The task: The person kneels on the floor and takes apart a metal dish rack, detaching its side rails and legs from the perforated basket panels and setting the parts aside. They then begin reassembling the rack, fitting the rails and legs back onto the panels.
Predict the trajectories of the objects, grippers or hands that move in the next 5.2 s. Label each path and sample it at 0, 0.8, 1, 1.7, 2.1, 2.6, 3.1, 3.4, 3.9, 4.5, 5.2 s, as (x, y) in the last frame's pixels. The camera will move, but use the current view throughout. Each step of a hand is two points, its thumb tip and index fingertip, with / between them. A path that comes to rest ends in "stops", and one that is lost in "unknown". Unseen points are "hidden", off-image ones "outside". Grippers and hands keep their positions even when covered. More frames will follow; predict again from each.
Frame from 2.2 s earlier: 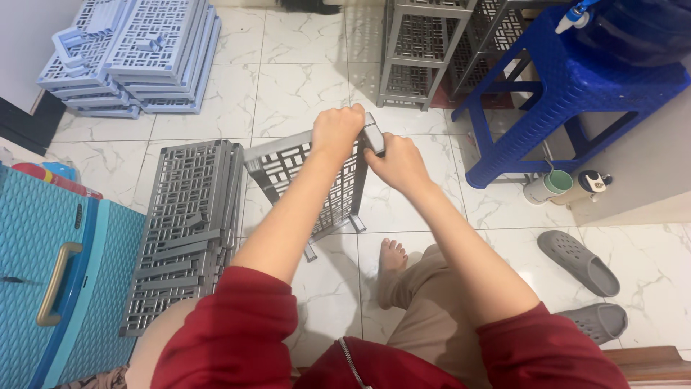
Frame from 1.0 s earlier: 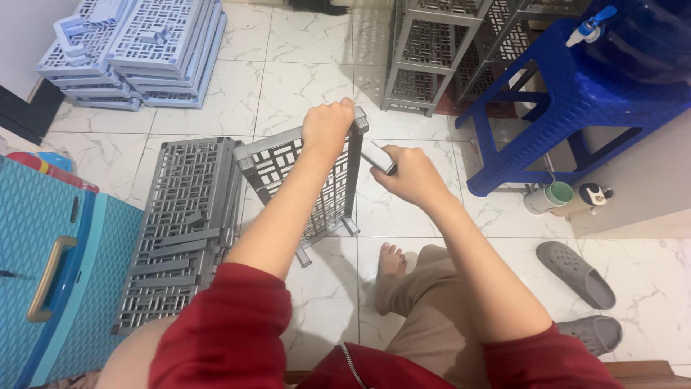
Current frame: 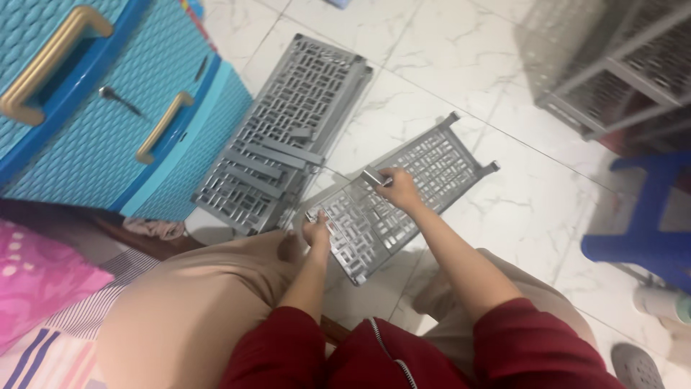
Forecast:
gray perforated shelf panel: (394, 200) (392, 191) (392, 191) (380, 200) (419, 185) (490, 147) (450, 158) (446, 165) (450, 157) (450, 149) (414, 205)
short gray rack leg: (376, 178) (319, 118) (315, 131) (304, 128) stops
short gray rack leg: (489, 169) (477, 161) (477, 161) (478, 169) (512, 213) (448, 213) (395, 210) (387, 226) (394, 220) (443, 215) (425, 254)
short gray rack leg: (451, 118) (437, 115) (437, 115) (435, 121) (511, 153) (513, 233) (461, 238) (459, 246) (448, 249) (421, 257) (404, 276)
left hand: (322, 205)/(319, 205) (311, 136)/(311, 110) (302, 148)/(307, 125) (392, 253)/(393, 232) (383, 226)/(398, 217) (408, 224)/(416, 202) (396, 222)/(401, 197) (394, 225)/(410, 206) (402, 230)/(417, 200) (421, 222)/(434, 194) (398, 267)/(404, 243)
right hand: (377, 187)/(379, 172) (319, 129)/(320, 114) (317, 140)/(308, 123) (495, 181)/(482, 155) (515, 222)/(509, 210) (436, 216)/(444, 223) (382, 218)/(387, 205) (388, 233)/(393, 228) (396, 231)/(392, 226) (447, 232)/(454, 224) (416, 278)/(440, 265)

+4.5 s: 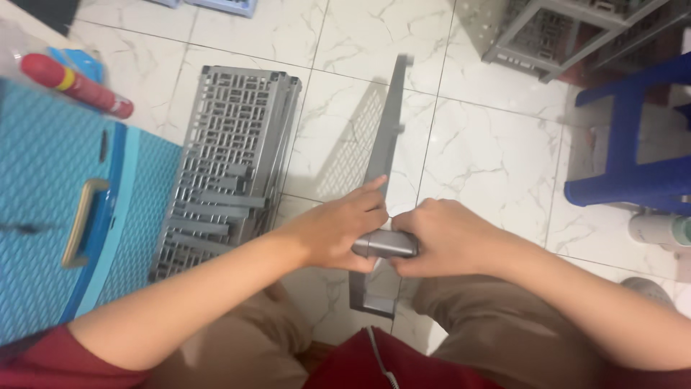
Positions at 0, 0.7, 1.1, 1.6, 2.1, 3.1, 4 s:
gray perforated shelf panel: (380, 173) (354, 254) (360, 217) (380, 215) (377, 227) (352, 164) (355, 159)
short gray rack leg: (395, 244) (387, 327) (386, 289) (396, 287) (410, 290) (276, 163) (241, 159)
short gray rack leg: (378, 306) (367, 329) (360, 344) (372, 340) (367, 351) (370, 261) (368, 248)
left hand: (373, 261)/(379, 225) (358, 321)/(358, 294) (357, 282)/(357, 259) (367, 273)/(362, 254) (348, 272)/(339, 254) (315, 227)/(305, 217) (330, 235)/(298, 238)
right hand: (401, 266)/(409, 250) (380, 329)/(406, 299) (379, 286)/(399, 265) (383, 286)/(398, 263) (399, 291)/(418, 268) (294, 165)/(291, 148) (376, 269)/(378, 251)

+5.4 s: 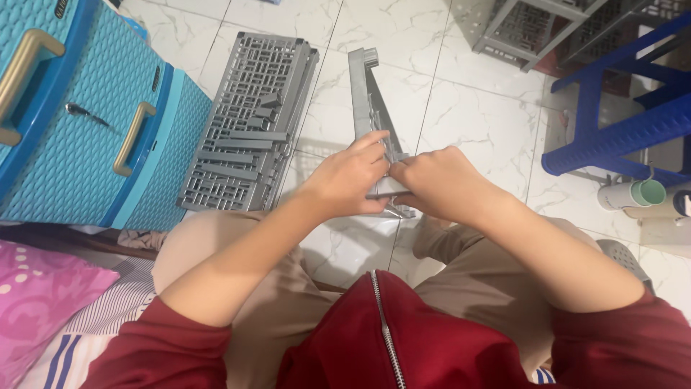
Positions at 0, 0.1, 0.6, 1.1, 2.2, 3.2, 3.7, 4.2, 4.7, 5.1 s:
gray perforated shelf panel: (375, 130) (372, 127) (370, 111) (374, 112) (375, 120) (370, 129) stops
short gray rack leg: (393, 188) (392, 189) (394, 187) (402, 191) (408, 193) (408, 207) (404, 207) (408, 208) (406, 207) (409, 203)
left hand: (385, 202)/(376, 178) (380, 204)/(374, 178) (378, 204)/(375, 177) (393, 203)/(386, 175) (396, 206)/(384, 181) (386, 220)/(384, 194) (382, 219)/(381, 195) (388, 218)/(385, 194) stops
right hand: (396, 206)/(405, 184) (392, 207)/(402, 185) (390, 204)/(406, 181) (395, 212)/(401, 186) (406, 214)/(409, 186) (407, 226)/(407, 197) (402, 225)/(406, 198) (405, 226)/(414, 201) (400, 228)/(410, 205) (409, 224)/(420, 199)

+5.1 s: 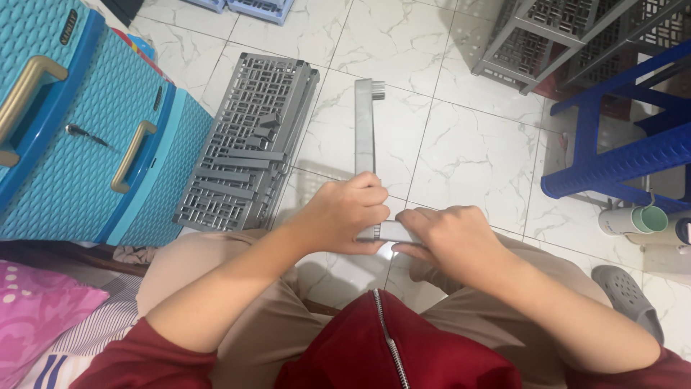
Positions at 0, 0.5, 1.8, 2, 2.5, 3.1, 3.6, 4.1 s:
gray perforated shelf panel: (365, 155) (357, 167) (262, 85) (253, 120) (253, 146) (242, 159) (243, 156) (241, 151)
short gray rack leg: (399, 231) (421, 199) (171, 106) (185, 139) (221, 135) (292, 106) (295, 120) hidden
left hand: (378, 246)/(370, 223) (328, 192)/(339, 186) (131, 194)/(157, 178) (164, 214)/(192, 206) (188, 215)/(182, 242) (279, 158)/(267, 126) (269, 162)/(273, 132) (278, 166)/(260, 139)
right hand: (398, 254)/(411, 228) (415, 217)/(412, 209) (169, 117)/(171, 98) (187, 147)/(192, 136) (216, 145)/(218, 133) (294, 113)/(289, 98) (287, 124)/(288, 109) (307, 133)/(309, 132)

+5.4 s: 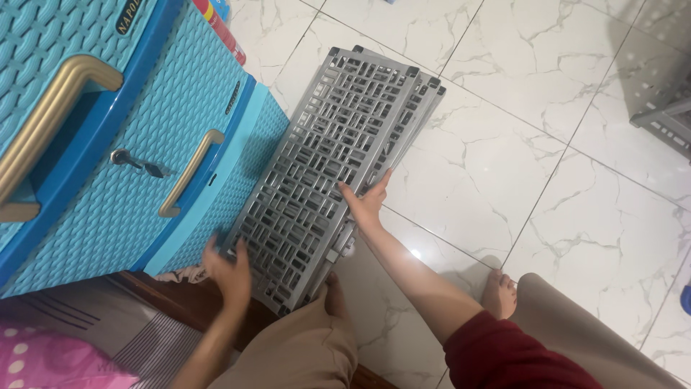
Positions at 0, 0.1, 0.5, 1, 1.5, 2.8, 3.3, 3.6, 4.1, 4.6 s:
gray perforated shelf panel: (322, 173) (320, 172) (345, 163) (374, 130) (377, 129) (448, 28) outside outside outside outside
stack of gray panels and rails: (333, 179) (330, 180) (354, 170) (380, 136) (381, 134) (448, 41) outside outside outside outside
left hand: (244, 243)/(217, 234) (241, 256)/(231, 256) (272, 239)/(290, 239) (329, 215)/(332, 216) (258, 173)/(250, 171) (339, 89)/(353, 102) (410, 49)/(408, 64) (423, 28)/(433, 39) (436, 12)/(448, 21) (438, 60)/(442, 60)
right hand: (340, 184)/(394, 170) (341, 185)/(395, 177) (366, 181)/(400, 178) (404, 157)/(435, 148) (438, 174)/(432, 176) (451, 88)/(480, 87) (469, 47)/(511, 32) outside (480, 7)/outside (494, 48)/(520, 30)

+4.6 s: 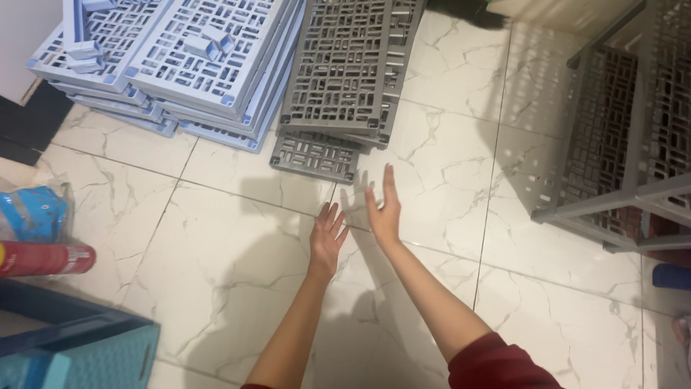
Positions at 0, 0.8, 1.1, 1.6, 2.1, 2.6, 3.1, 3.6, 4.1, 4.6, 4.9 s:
assembled gray tiered rack: (621, 140) (621, 140) (621, 140) (621, 140) hidden outside outside hidden outside outside outside
green broom with gray handle: (470, 11) (470, 11) (470, 11) (470, 11) (470, 11) (470, 11) (470, 11) (470, 11) (470, 11) outside outside
left hand: (313, 216)/(326, 200) (348, 233)/(367, 195) unknown
right hand: (369, 189)/(390, 165) (599, 232)/(590, 188) unknown

